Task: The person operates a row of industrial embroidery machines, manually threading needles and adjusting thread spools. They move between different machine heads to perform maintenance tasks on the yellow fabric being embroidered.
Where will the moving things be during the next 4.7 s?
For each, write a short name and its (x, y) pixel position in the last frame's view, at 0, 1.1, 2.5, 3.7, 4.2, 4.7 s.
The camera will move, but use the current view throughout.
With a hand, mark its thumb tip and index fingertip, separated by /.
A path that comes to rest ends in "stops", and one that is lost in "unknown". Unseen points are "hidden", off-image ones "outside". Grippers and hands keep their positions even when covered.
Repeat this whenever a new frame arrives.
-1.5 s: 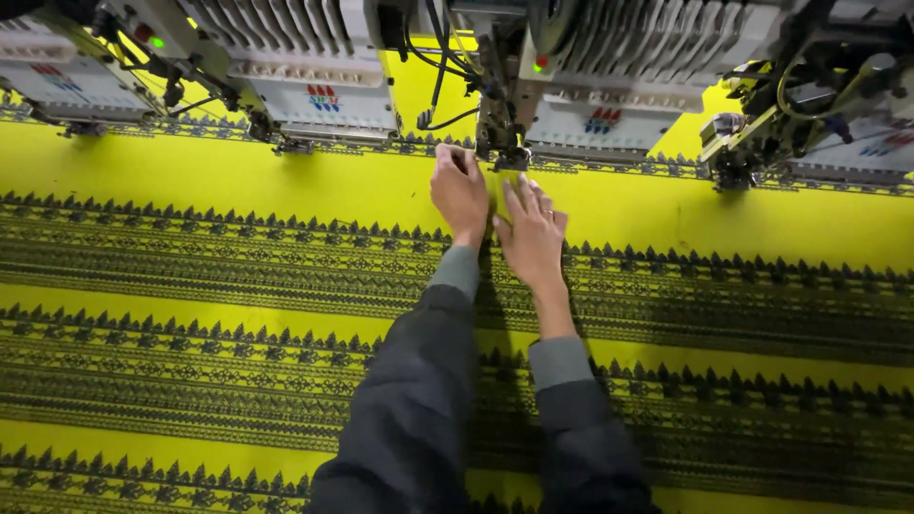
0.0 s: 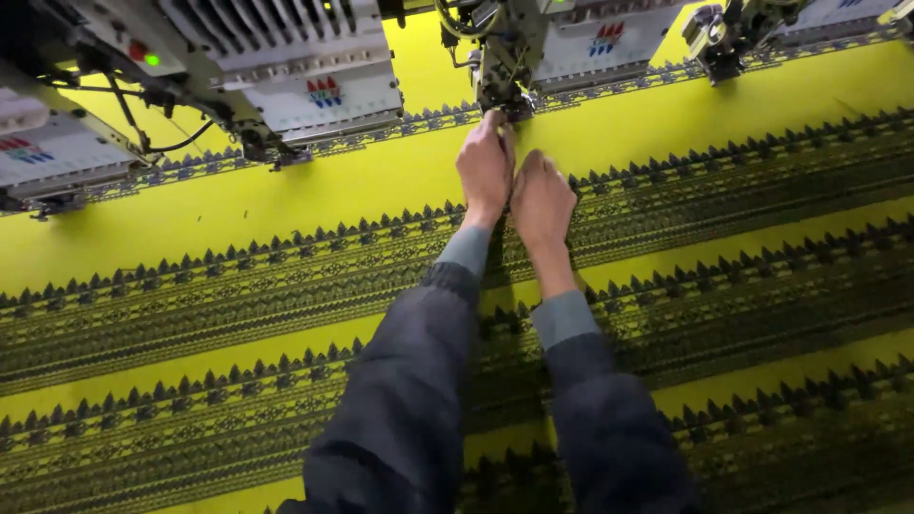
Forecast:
thin dark embroidery thread: (503, 126) (514, 123) hidden (475, 164) (475, 164) hidden
left hand: (504, 132)/(502, 120) (511, 141)/(511, 121) (502, 160)/(510, 124) (683, 378)/(705, 377) unknown
right hand: (523, 172)/(526, 167) (521, 147)/(529, 120) (526, 150)/(527, 140) (525, 156)/(526, 148) (536, 158)/(532, 153) outside

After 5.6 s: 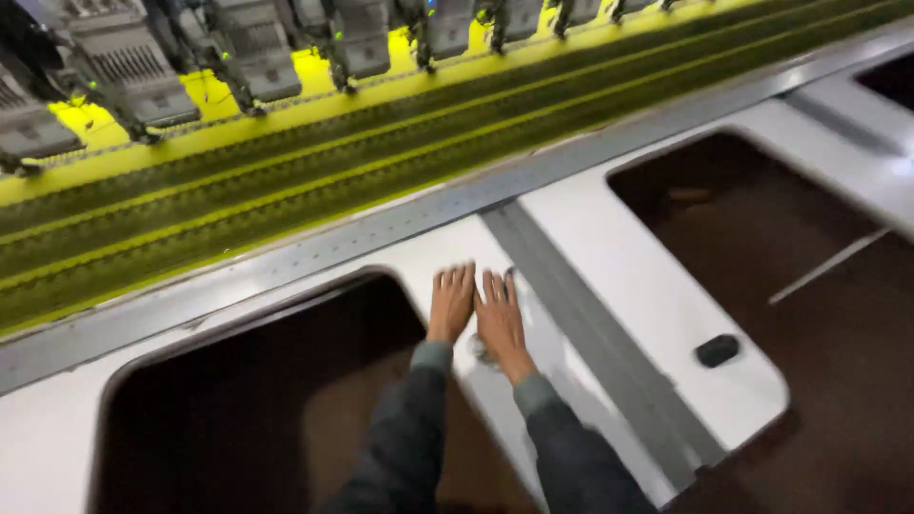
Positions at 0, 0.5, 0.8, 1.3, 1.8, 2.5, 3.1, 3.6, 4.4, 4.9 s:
left hand: (471, 285)/(473, 263) (600, 312)/(608, 296) (658, 274)/(658, 275) (648, 232)/(648, 228) (600, 216)/(599, 214) (562, 154)/(556, 132) (500, 129)/(489, 115) (449, 100)/(448, 100) (438, 78)/(442, 77) (433, 65)/(435, 63)
right hand: (482, 309)/(475, 286) (611, 334)/(604, 310) (702, 320)/(701, 287) (723, 254)/(712, 229) (668, 191)/(662, 167) (585, 137)/(570, 121) (520, 111)/(507, 94) (478, 102)/(473, 91) stops

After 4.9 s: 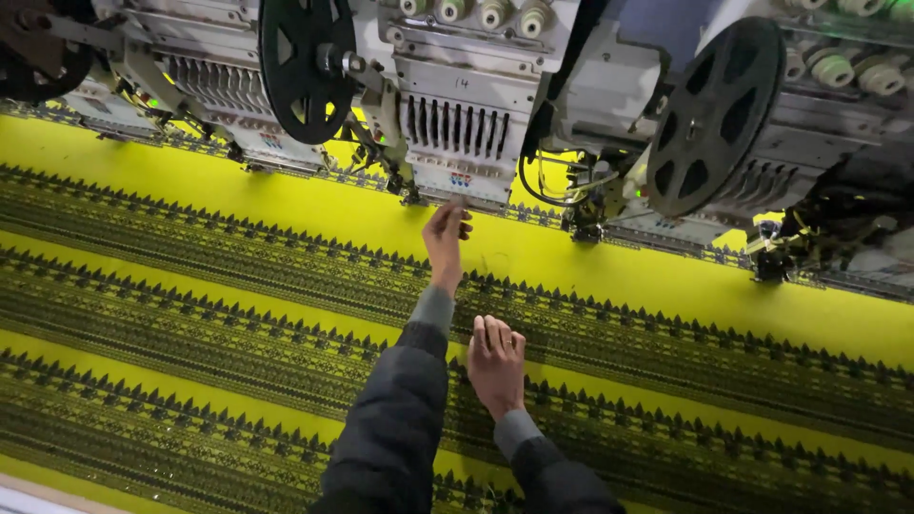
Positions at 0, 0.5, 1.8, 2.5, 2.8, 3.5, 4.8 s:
left hand: (456, 210)/(465, 205) (490, 254)/(488, 259) (474, 411)/(470, 406) (471, 310)/(472, 312) (498, 253)/(497, 245) (498, 226)/(500, 234) (456, 415)/(461, 393)
right hand: (476, 341)/(477, 323) (475, 343)/(478, 316) (476, 382)/(478, 382) (504, 385)/(508, 393) (501, 388)/(509, 395) (496, 388)/(507, 395) (467, 449)/(477, 417)

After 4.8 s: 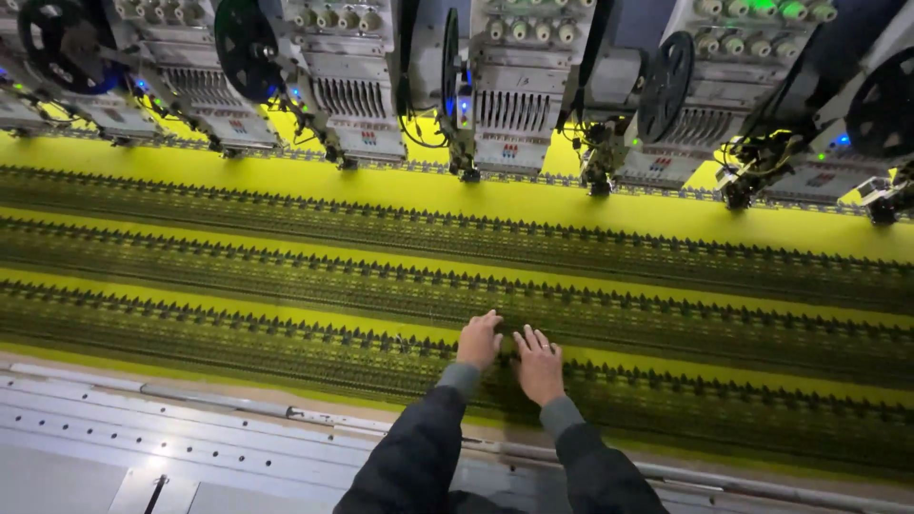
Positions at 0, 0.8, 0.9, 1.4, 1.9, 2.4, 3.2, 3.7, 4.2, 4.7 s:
left hand: (500, 335)/(501, 320) (510, 361)/(509, 328) (510, 360)/(513, 332) (524, 364)/(531, 336) (524, 386)/(545, 349) (619, 292)/(635, 274) (577, 133)/(575, 132) (566, 131)/(571, 130) (574, 130)/(578, 133) (575, 135)/(574, 136)
right hand: (511, 362)/(516, 337) (530, 373)/(516, 334) (523, 375)/(515, 337) (537, 372)/(533, 345) (531, 377)/(540, 353) (639, 307)/(633, 290) (602, 333)/(598, 316) (600, 346)/(595, 329) (595, 341)/(591, 324) (598, 247)/(609, 214)

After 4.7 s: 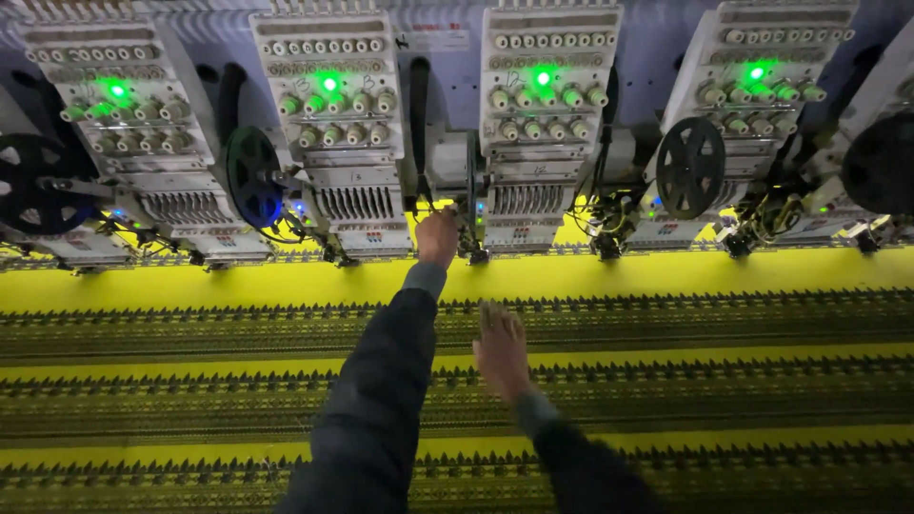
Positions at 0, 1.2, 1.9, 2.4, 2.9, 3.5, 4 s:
left hand: (445, 222)/(446, 221) (460, 223)/(455, 226) (457, 225)/(454, 223) (449, 222)/(451, 224) (587, 274)/(588, 276) (649, 214)/(637, 228) (645, 215)/(635, 225)
right hand: (476, 338)/(482, 302) (456, 262)/(462, 261) (465, 251)/(464, 255) (601, 269)/(595, 270) (623, 258)/(622, 255) (643, 237)/(636, 244) (643, 234)/(636, 247)

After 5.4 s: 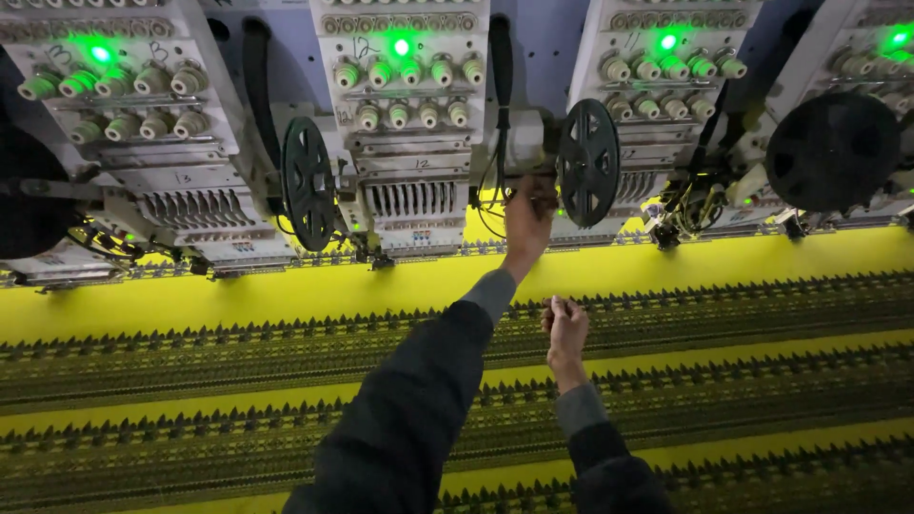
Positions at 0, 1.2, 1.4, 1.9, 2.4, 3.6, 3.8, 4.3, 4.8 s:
left hand: (548, 202)/(549, 187) (557, 202)/(557, 162) (572, 206)/(552, 184) (564, 203)/(559, 189) (545, 205)/(533, 185) (352, 216)/(352, 208) (349, 217)/(349, 212) (352, 367)/(355, 359) (372, 457)/(373, 414)
right hand: (559, 298)/(544, 303) (549, 326)/(535, 332) (555, 327)/(541, 333) (558, 330)/(543, 335) (561, 319)/(547, 325) (454, 377)/(449, 377) (440, 386)/(436, 388) (417, 403)/(422, 396) (377, 452)/(389, 409)

